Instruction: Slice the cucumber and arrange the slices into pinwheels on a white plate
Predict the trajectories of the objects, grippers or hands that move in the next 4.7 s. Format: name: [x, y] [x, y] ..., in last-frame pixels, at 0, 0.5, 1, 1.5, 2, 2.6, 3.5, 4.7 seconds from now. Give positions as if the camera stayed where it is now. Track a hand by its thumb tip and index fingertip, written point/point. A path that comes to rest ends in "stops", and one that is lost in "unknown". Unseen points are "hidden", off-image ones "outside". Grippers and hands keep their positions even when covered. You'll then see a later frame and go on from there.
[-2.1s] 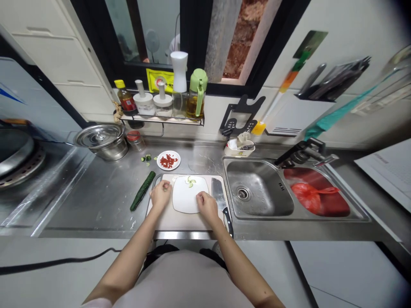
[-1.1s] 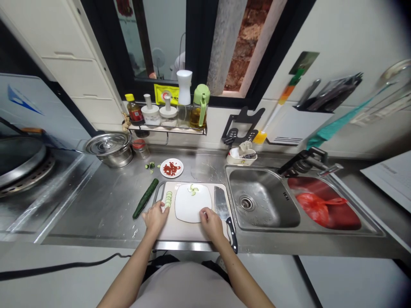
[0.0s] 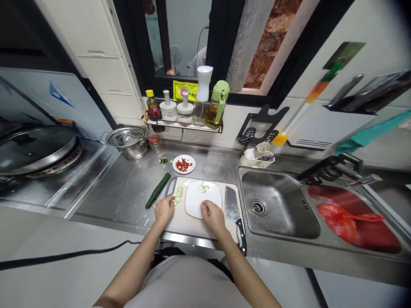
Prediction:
thin cucumber slice: [176, 201] [176, 200] [179, 195] [198, 193] [202, 194] [203, 195] [202, 194] [210, 201]
left hand: [171, 202]/[174, 198] [173, 201]/[175, 198] [179, 193]/[179, 191] [196, 192]/[197, 189] [200, 191]/[200, 199] [201, 196]/[200, 198] [203, 197]/[201, 197] [213, 201]/[208, 199]
right hand: [203, 205]/[200, 206] [182, 207]/[181, 205] [192, 198]/[189, 196] [202, 192]/[200, 191] [209, 198]/[203, 194] [208, 200]/[203, 196] [206, 199]/[203, 198] [212, 201]/[211, 204]

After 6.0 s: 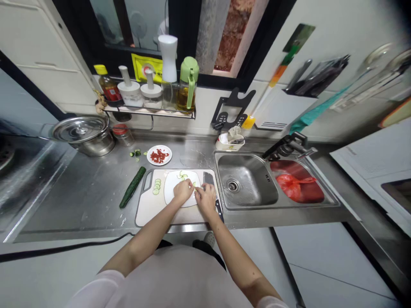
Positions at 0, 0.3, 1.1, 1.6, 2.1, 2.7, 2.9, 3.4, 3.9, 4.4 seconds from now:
thin cucumber slice: [155, 192] [155, 192] [155, 192] [155, 192] [155, 192] [155, 192] [155, 192] [155, 191] [170, 188] [177, 188]
left hand: [193, 186]/[191, 187] [193, 185]/[191, 186] [193, 185]/[192, 183] [193, 186]/[192, 184] [193, 185]/[193, 184] [163, 195]/[162, 192] [156, 193]/[152, 190] [154, 192]/[154, 190] [170, 186]/[168, 184] [174, 183]/[174, 183]
right hand: [197, 192]/[195, 189] [197, 191]/[195, 189] [197, 190]/[195, 188] [200, 189]/[197, 187] [198, 190]/[196, 188] [203, 191]/[200, 189] [202, 191]/[199, 189] [203, 193]/[200, 191] [187, 187]/[184, 185] [184, 185]/[181, 184]

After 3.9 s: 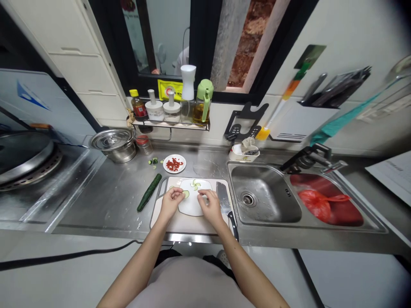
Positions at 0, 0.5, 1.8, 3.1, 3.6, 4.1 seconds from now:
thin cucumber slice: [186, 194] [193, 193] [194, 194] [198, 197] [206, 189] [208, 193]
left hand: [184, 193]/[182, 191] [188, 190]/[188, 191] [194, 192]/[191, 183] [197, 197]/[195, 191] [204, 190]/[201, 188] [205, 195]/[205, 194]
right hand: [200, 195]/[197, 193] [198, 192]/[195, 191] [196, 195]/[196, 198] [198, 195]/[201, 199] [209, 188]/[208, 189] [212, 192]/[209, 193]

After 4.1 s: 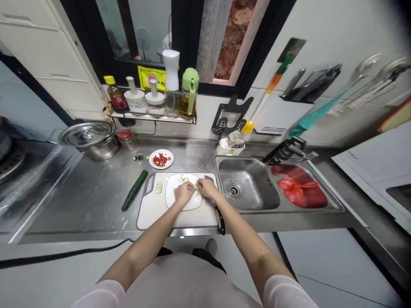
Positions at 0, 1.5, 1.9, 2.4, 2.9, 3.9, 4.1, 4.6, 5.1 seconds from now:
left hand: [193, 189]/[193, 188] [195, 187]/[194, 189] [195, 188]/[194, 189] [195, 188]/[194, 188] [195, 187]/[195, 187] [165, 196]/[165, 193] [156, 196]/[156, 193] [158, 191]/[155, 189] [165, 187]/[162, 187]
right hand: [200, 186]/[197, 186] [202, 185]/[201, 185] [202, 188]/[202, 187] [202, 187]/[202, 187] [204, 186]/[203, 187] [213, 194]/[211, 193] [211, 194]/[210, 192] [209, 195]/[208, 194] [204, 196]/[203, 195]

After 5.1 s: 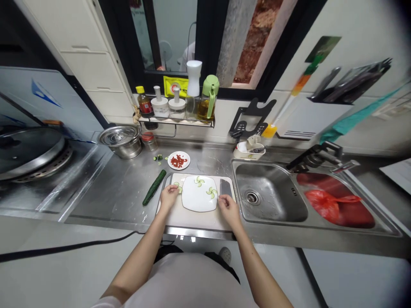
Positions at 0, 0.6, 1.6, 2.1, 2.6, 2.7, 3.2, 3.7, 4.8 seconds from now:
thin cucumber slice: [179, 189] [194, 190] [196, 188] [197, 192] [198, 198] [197, 201] [197, 204] stops
left hand: [182, 187]/[179, 188] [193, 189]/[189, 185] [196, 189]/[192, 181] [197, 190]/[194, 182] [197, 196]/[197, 190] [196, 199]/[197, 194] [193, 202]/[197, 197] stops
right hand: [220, 200]/[218, 199] [197, 190]/[195, 191] [199, 192]/[196, 192] [199, 192]/[199, 195] [201, 199]/[199, 200] [202, 202]/[199, 204] [201, 205]/[199, 207] [200, 203]/[199, 206] [199, 207]/[198, 207]

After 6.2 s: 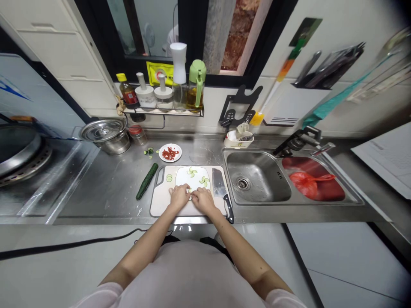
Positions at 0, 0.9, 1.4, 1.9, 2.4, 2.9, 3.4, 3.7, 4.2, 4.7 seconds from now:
thin cucumber slice: [169, 180] [169, 180] [168, 179] [174, 187] [190, 194] [192, 189] [192, 186] [190, 188] [191, 185] [191, 184]
left hand: [188, 192]/[189, 189] [170, 180]/[166, 178] [167, 181]/[166, 179] [173, 187]/[173, 184] [191, 193]/[190, 189] [191, 184]/[192, 192] [192, 187]/[190, 190] [191, 186]/[190, 190] [193, 186]/[189, 189] [195, 184]/[189, 187]
right hand: [194, 195]/[192, 195] [213, 196]/[209, 195] [212, 195]/[209, 194] [205, 193]/[202, 192] [194, 192]/[191, 192] [194, 188]/[191, 187] [194, 188]/[191, 187] stops

